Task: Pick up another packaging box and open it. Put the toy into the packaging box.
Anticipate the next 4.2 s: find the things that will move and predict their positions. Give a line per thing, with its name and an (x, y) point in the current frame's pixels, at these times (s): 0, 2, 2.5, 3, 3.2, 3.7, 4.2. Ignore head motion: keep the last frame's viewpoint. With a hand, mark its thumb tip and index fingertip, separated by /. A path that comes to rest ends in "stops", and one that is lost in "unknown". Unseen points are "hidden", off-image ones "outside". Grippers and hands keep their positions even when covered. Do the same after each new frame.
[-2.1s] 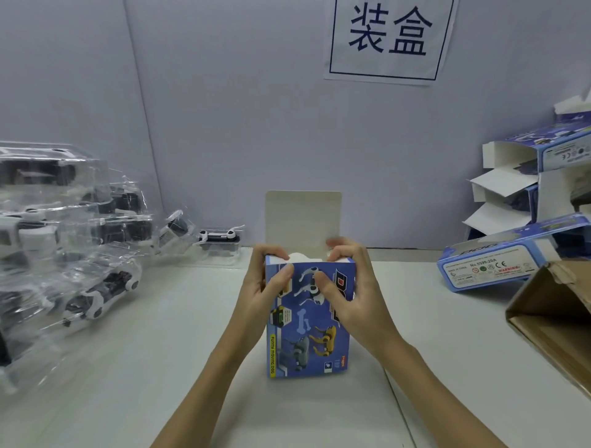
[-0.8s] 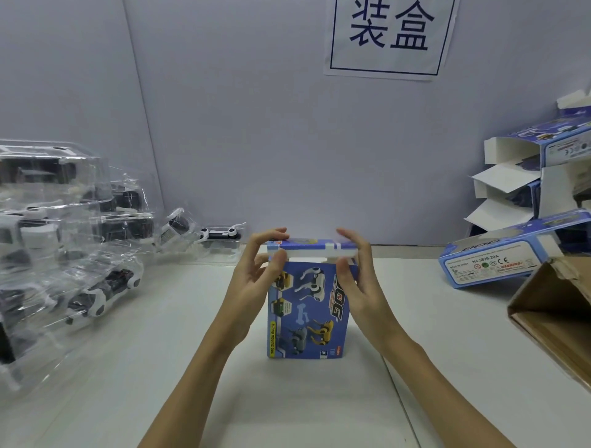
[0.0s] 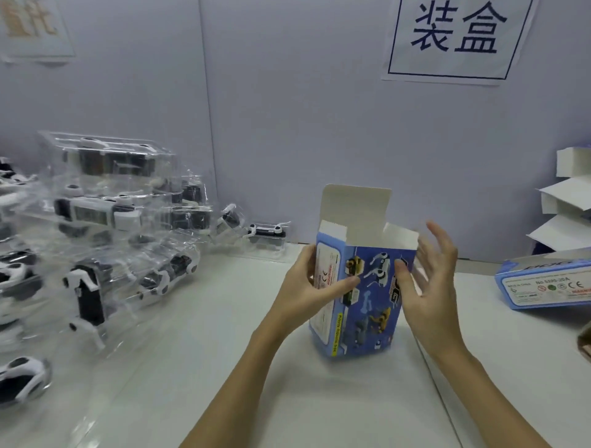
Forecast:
blue toy dog packaging box: (360, 294) hidden hidden (327, 299) (320, 292) (307, 274) (313, 257)
robot dog toy in clear tray: (90, 300) (181, 304) (222, 300) (307, 233) (342, 220) (410, 243) (404, 260)
right hand: (398, 263)/(422, 226) (206, 264)/(218, 265) (241, 261)/(253, 262) (336, 212)/(348, 222) (378, 208)/(388, 219) (445, 244)/(454, 254) (436, 264)/(439, 272)

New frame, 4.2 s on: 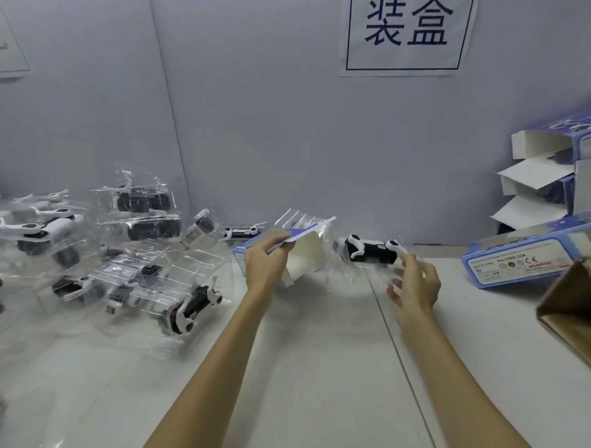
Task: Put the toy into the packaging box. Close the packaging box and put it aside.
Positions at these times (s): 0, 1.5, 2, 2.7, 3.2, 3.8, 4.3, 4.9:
blue toy dog packaging box: (282, 256) (294, 275) (291, 277) (279, 260) (320, 301) (320, 301) (319, 303) (322, 296)
robot dog toy in clear tray: (371, 251) (370, 278) (333, 297) (301, 243) (314, 251) hidden hidden hidden
left hand: (292, 243)/(298, 237) (334, 296)/(316, 267) (325, 305)/(308, 264) (303, 270)/(276, 231) (300, 261)/(290, 225) (305, 251)/(308, 246) (304, 244)/(287, 223) (305, 248)/(294, 244)
right hand: (400, 252)/(404, 260) (382, 277)/(395, 287) (365, 271)/(362, 282) (377, 245)/(369, 238) (344, 246)/(340, 224) (362, 244)/(345, 223) (350, 239)/(352, 224) (350, 241)/(349, 243)

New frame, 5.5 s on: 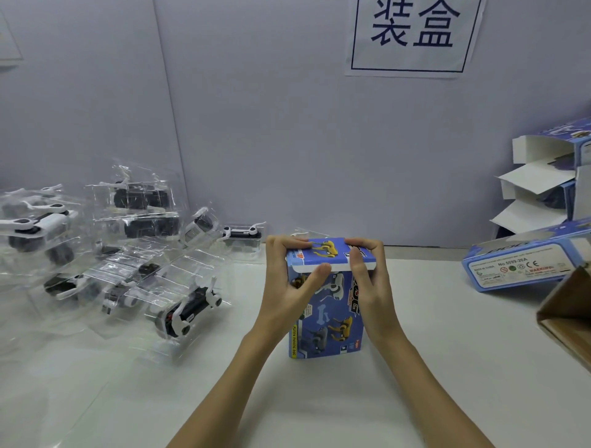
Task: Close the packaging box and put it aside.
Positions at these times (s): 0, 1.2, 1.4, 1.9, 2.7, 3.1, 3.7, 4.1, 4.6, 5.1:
blue toy dog packaging box: (325, 300) (304, 276) (301, 277) (300, 276) (299, 270) (298, 269) (300, 270) (300, 270) (302, 268) (298, 272)
left hand: (322, 254)/(307, 244) (336, 310)/(308, 229) (338, 311)/(309, 229) (343, 305)/(311, 230) (334, 299)/(305, 224) (335, 300)/(306, 223) (335, 301)/(310, 224) (335, 305)/(309, 224) (337, 300)/(306, 224) (291, 255)/(265, 252)
right hand: (352, 249)/(347, 243) (350, 250)/(350, 227) (343, 255)/(342, 222) (345, 252)/(335, 222) (340, 257)/(335, 226) (340, 255)/(335, 223) (348, 251)/(339, 224) (328, 264)/(339, 221) (330, 262)/(343, 220) (352, 257)/(345, 244)

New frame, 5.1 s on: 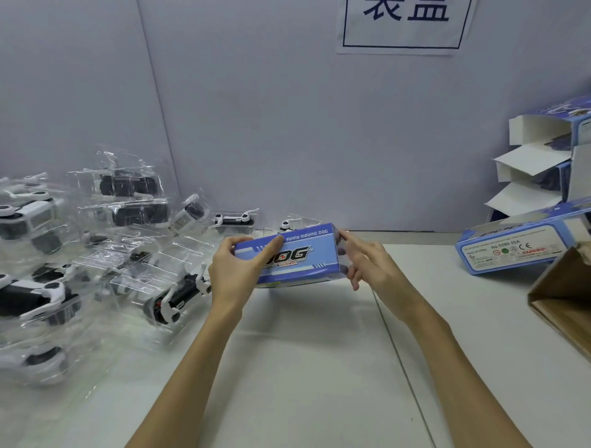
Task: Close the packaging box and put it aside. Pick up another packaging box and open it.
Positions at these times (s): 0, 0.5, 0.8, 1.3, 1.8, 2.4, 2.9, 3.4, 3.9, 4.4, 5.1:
blue toy dog packaging box: (288, 257) (324, 245) (312, 236) (309, 245) (326, 263) outside hidden hidden hidden hidden hidden
robot dog toy in clear tray: hidden (324, 241) (312, 233) (310, 241) (329, 258) outside hidden hidden hidden hidden hidden
blue toy dog packaging box: (522, 239) (522, 239) (522, 239) (522, 239) (522, 239) (522, 239) (522, 239) (473, 237) (435, 231) (326, 258) (326, 289)
left hand: (280, 240)/(255, 238) (294, 240)/(286, 225) (279, 235)/(280, 227) (269, 234)/(279, 234) (266, 236)/(270, 231) (261, 237)/(295, 256) (269, 238)/(299, 261) (271, 238)/(303, 263) (311, 267)/(311, 257) (353, 269)/(321, 225) (318, 255)/(295, 220)
right hand: (342, 241)/(336, 228) (368, 231)/(351, 255) (356, 234)/(343, 222) (350, 242)/(346, 236) (365, 246)/(360, 263) (533, 195)/(569, 217) (505, 221)/outside (494, 228)/(491, 237) (452, 208)/(453, 217) (321, 238)/(336, 208) (336, 240)/(351, 207)

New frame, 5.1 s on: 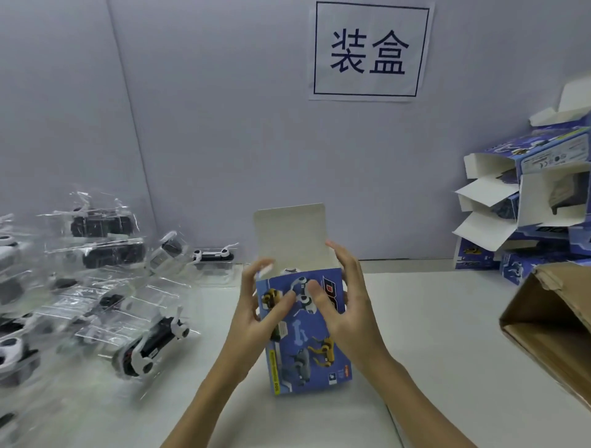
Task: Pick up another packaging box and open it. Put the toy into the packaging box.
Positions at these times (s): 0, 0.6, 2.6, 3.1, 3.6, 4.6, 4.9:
blue toy dog packaging box: (305, 330) (303, 331) hidden hidden (221, 303) (192, 296) (203, 297)
robot dog toy in clear tray: (151, 345) (151, 345) (151, 345) (202, 349) (255, 201) (272, 296) (285, 285)
left hand: (295, 294)/(272, 259) (282, 280)/(257, 246) unknown
right hand: (313, 278)/(326, 245) (325, 272)/(340, 240) (98, 311)/(160, 285) (159, 343)/(210, 278) (249, 213)/(284, 190) (279, 326)/(268, 280) (301, 319)/(283, 278)

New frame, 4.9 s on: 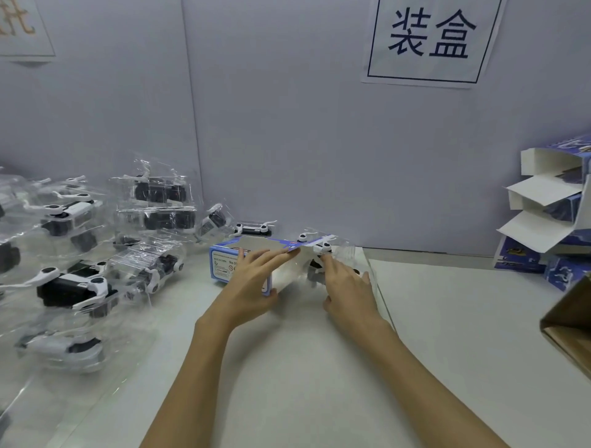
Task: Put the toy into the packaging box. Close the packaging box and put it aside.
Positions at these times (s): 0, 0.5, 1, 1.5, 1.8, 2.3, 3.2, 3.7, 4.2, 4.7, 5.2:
blue toy dog packaging box: (254, 263) (254, 266) (269, 271) (292, 274) (321, 297) (321, 300) (322, 296) (307, 259) (293, 272) stops
robot dog toy in clear tray: (323, 263) (309, 266) (313, 275) (296, 238) hidden hidden hidden hidden hidden hidden hidden
left hand: (271, 292)/(294, 249) (291, 286)/(301, 242) (313, 293)/(319, 240) (292, 254)/(269, 220) (302, 252)/(298, 220) (308, 246)/(311, 238) (300, 240)/(299, 239) (345, 272)/(293, 221) (326, 306)/(310, 231) (328, 307)/(310, 232) (334, 307)/(312, 233)
right hand: (337, 295)/(323, 256) (322, 261)/(329, 250) (328, 273)/(308, 268) (350, 249)/(358, 230) (340, 250)/(349, 221) (355, 239)/(338, 237) (354, 248)/(346, 240) (349, 247)/(355, 246) (340, 256)/(343, 235) (341, 259)/(343, 233) (338, 257)/(338, 232)

